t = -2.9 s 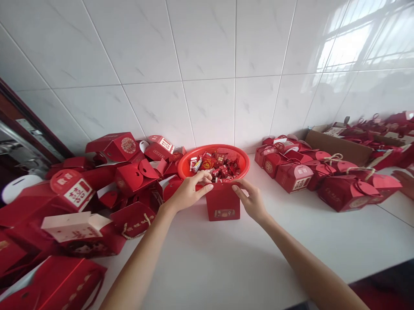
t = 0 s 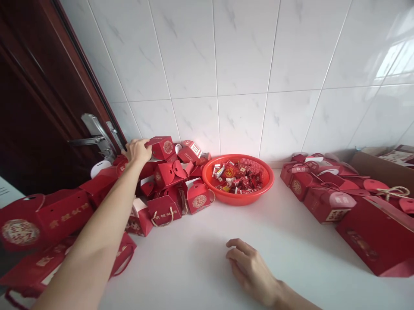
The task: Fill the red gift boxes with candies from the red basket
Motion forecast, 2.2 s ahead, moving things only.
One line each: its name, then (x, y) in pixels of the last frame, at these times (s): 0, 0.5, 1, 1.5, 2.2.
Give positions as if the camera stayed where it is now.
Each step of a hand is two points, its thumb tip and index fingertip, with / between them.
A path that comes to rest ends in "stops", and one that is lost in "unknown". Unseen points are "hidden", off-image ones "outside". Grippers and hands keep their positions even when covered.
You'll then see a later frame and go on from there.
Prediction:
small red gift box with round gold emblem: (160, 148) (219, 183) (242, 236) (235, 240) (237, 237)
left hand: (153, 139)/(153, 141) (212, 158)/(200, 165) (247, 209)/(250, 209) (243, 211)/(247, 217) (244, 216)/(241, 219)
right hand: (235, 259)/(227, 264) (266, 219)/(262, 215) (256, 236)/(246, 228) (246, 240)/(237, 223) (246, 232)/(248, 221)

